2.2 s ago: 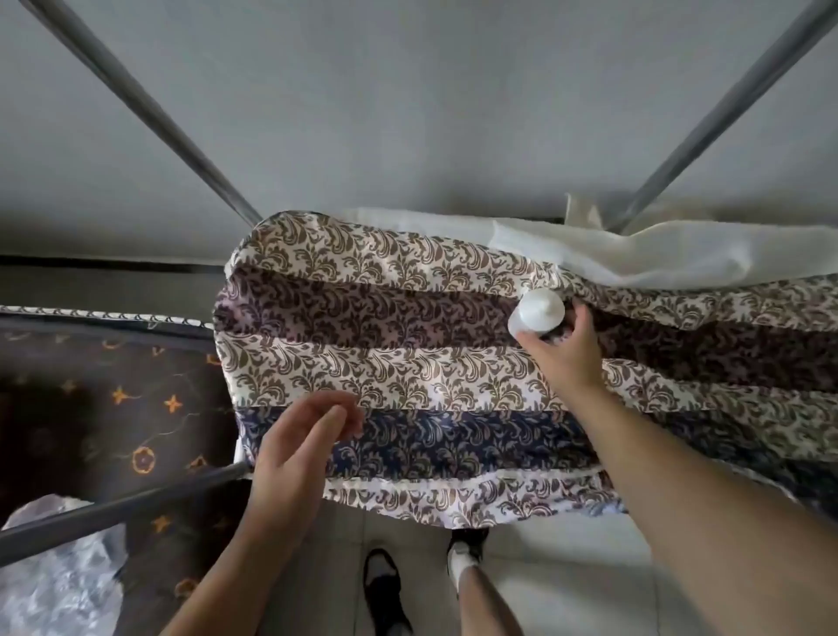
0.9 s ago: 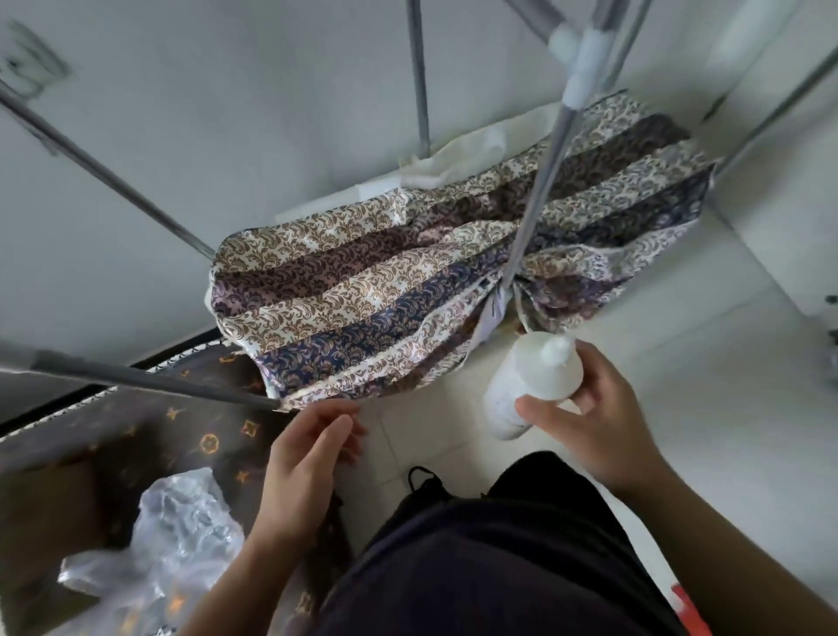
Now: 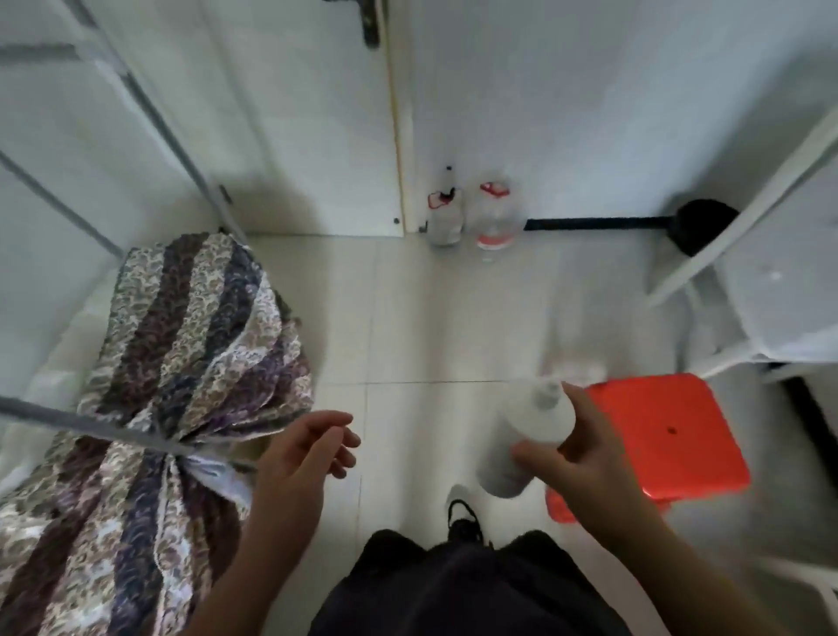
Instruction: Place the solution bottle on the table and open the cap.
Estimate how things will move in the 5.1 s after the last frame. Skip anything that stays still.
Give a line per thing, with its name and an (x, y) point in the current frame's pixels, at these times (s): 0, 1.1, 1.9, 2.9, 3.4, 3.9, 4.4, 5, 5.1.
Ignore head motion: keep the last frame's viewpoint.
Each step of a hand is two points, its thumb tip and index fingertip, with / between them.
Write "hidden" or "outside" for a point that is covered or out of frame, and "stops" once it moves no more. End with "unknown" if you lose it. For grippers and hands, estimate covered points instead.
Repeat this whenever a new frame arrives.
white solution bottle: (524, 439) outside outside outside outside outside outside outside outside
small white bottle cap: (547, 393) outside outside outside outside outside hidden hidden hidden
left hand: (336, 431)/(352, 426) outside outside outside outside outside outside outside outside
right hand: (516, 451)/(522, 392) outside outside outside outside outside outside outside outside

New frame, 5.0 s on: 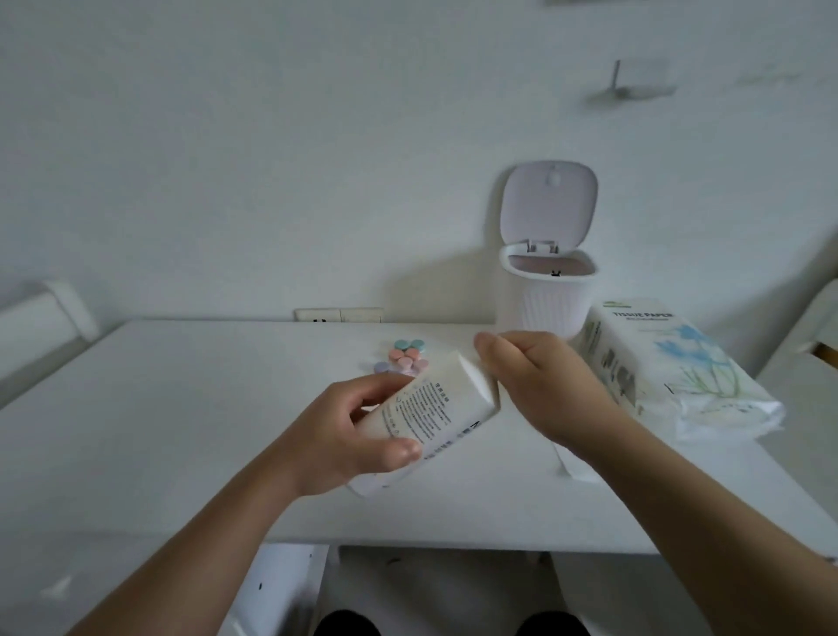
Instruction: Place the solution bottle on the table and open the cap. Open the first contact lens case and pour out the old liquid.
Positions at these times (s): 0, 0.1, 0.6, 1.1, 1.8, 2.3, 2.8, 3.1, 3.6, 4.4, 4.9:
white solution bottle: (424, 420) (424, 413) (422, 372) (420, 367) (378, 336) (318, 324) (318, 329) (319, 326) stops
small white bottle cap: hidden hidden (482, 348) (473, 336) (490, 328) (475, 358) stops
white contact lens case base: (388, 376) (388, 376) (388, 376) (388, 376) (388, 376) (388, 376) (388, 376) (388, 376) (387, 377) (430, 397) (430, 407)
purple lens case lid: (395, 375) (395, 375) (395, 375) (395, 375) (395, 375) (395, 375) (395, 375) (395, 375) (394, 376) (440, 393) (439, 401)
purple lens case lid: (382, 368) (382, 368) (382, 368) (382, 368) (382, 368) (382, 368) (382, 368) (382, 368) (381, 368) (420, 391) (420, 404)
left hand: (417, 446)/(432, 386) (414, 443)/(430, 384) (413, 401)/(421, 342) (410, 396)/(416, 341) (378, 359)/(376, 315) (333, 341)/(316, 317) (331, 346)/(315, 324) (327, 341)/(297, 312) (382, 369)/(396, 353) (425, 387)/(429, 374) (426, 407)/(425, 397)
right hand: (481, 335)/(522, 374) (479, 334)/(517, 372) (478, 335)/(483, 348) (464, 333)/(462, 330) (478, 333)/(487, 326) (476, 355)/(469, 349) (473, 362)/(470, 356) (472, 362)/(470, 348) (460, 380)/(456, 373) (439, 394)/(440, 378) (432, 400)/(439, 394)

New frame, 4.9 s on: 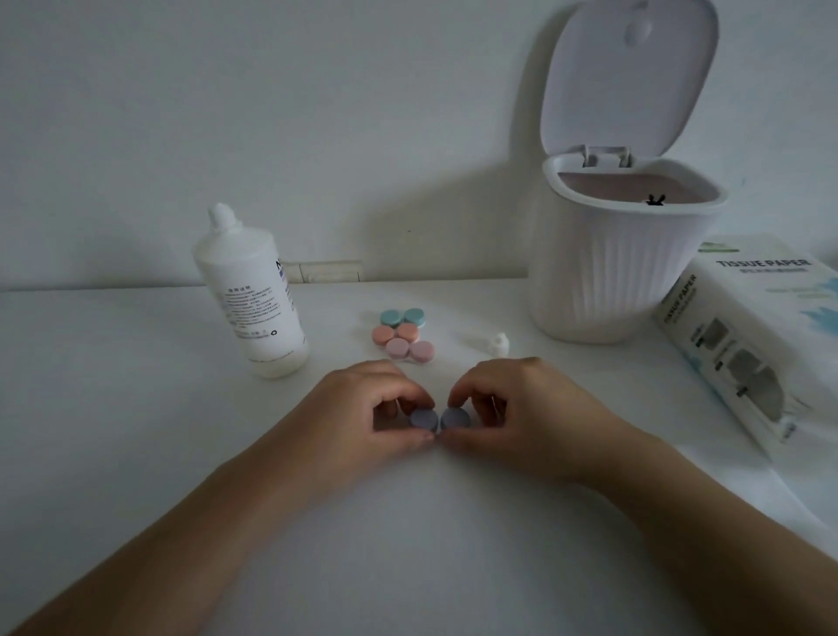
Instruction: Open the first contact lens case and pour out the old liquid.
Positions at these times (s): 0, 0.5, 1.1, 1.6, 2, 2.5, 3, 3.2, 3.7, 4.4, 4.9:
white contact lens case base: (439, 425) (438, 432) (438, 433) (437, 438) stops
purple lens case lid: (454, 420) (454, 424) (455, 425) (453, 432) (457, 434) (455, 431) (457, 433) (456, 431) (484, 376) (474, 375) (474, 375)
left hand: (435, 434)/(430, 413) (438, 442)/(437, 410) (439, 444)/(435, 426) (438, 452)/(437, 424) (444, 459)/(440, 427) (442, 462)/(443, 421) (443, 459)/(441, 425) (444, 459)/(440, 427) (441, 462)/(446, 420) (440, 460)/(441, 423) (435, 451)/(442, 429)
right hand: (445, 430)/(452, 407) (441, 437)/(464, 416) (437, 438)/(456, 425) (450, 444)/(437, 397) (451, 448)/(441, 418) (446, 441)/(454, 423) (450, 448)/(435, 410) (443, 451)/(442, 420) (481, 388)/(484, 369) (458, 455)/(453, 415) (452, 450)/(460, 429)

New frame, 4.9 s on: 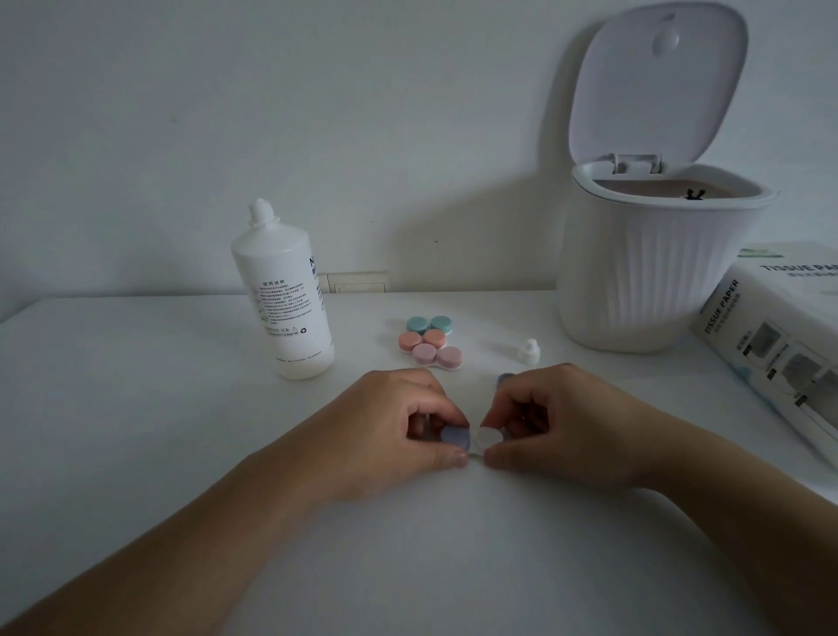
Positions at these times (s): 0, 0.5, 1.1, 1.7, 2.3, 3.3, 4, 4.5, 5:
purple lens case lid: (454, 437) (455, 434) (459, 439) (458, 438) (459, 437) (432, 382) (442, 392) stops
left hand: (465, 455)/(471, 432) (477, 452)/(464, 433) (452, 452)/(480, 413) (470, 463)/(479, 411) (482, 464)/(480, 428) (440, 395)/(433, 387) (453, 400)/(471, 360) (471, 474)/(480, 433) (470, 465)/(472, 437)

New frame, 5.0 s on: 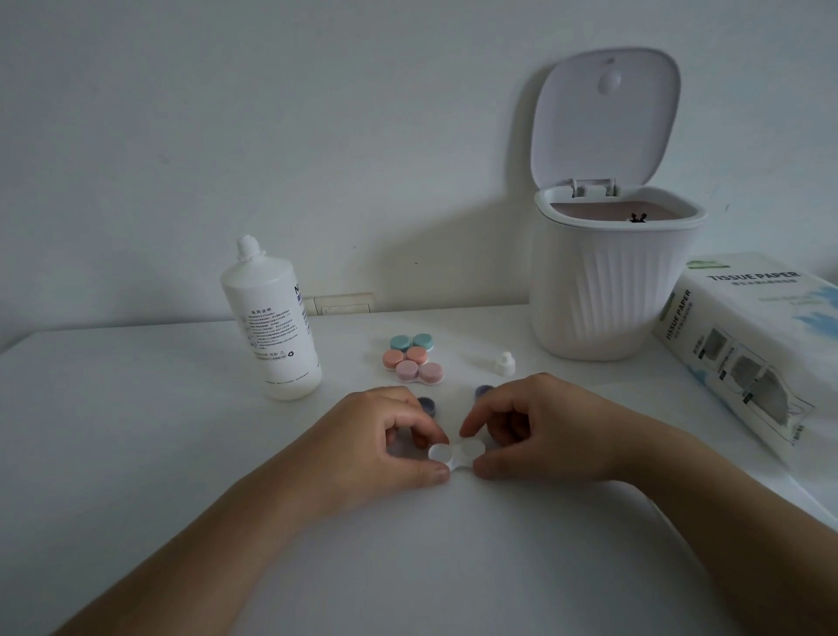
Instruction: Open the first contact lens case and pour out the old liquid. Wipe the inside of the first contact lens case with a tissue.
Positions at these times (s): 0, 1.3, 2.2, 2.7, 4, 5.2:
white contact lens case base: (457, 454) (441, 406) (505, 265) (563, 189) (594, 204) (499, 289)
white tissue sheet: hidden (680, 471) (620, 422) (626, 420) (631, 410) (666, 379)
left hand: (451, 473)/(451, 447) (426, 421)/(434, 403) (501, 266)/(491, 262) (556, 204)/(544, 196) (606, 175)/(594, 197) (491, 311)/(494, 279)
right hand: (473, 465)/(463, 436) (638, 446)/(644, 440) (621, 463)/(651, 454) (636, 485)/(667, 467) (643, 433)/(641, 440) (669, 393)/(679, 404)

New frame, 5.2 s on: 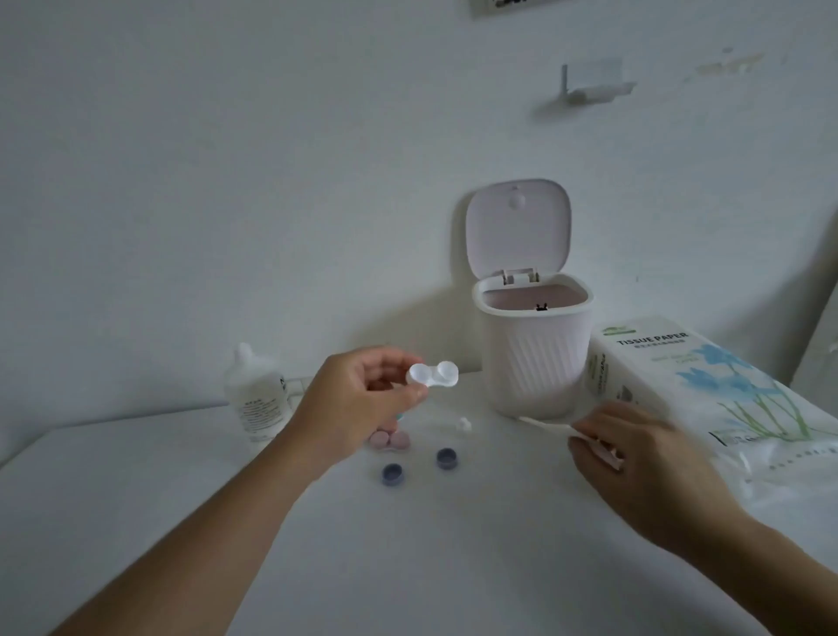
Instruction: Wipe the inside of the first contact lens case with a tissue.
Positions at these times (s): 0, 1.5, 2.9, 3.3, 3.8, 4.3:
white contact lens case base: (432, 375) (412, 443) (412, 444) (407, 450) (418, 440) (422, 446)
white tissue sheet: (574, 434) (438, 459) (436, 426) (440, 415) (445, 444) (445, 450)
left hand: (428, 392)/(427, 368) (415, 458)/(418, 430) (408, 452)/(416, 434) (404, 444)/(412, 414) (421, 464)/(415, 428) (426, 467)/(417, 442)
right hand: (578, 446)/(584, 454) (436, 433)/(423, 459) (436, 419)/(427, 421) (453, 407)/(429, 409) (437, 429)/(428, 443) (439, 430)/(423, 452)

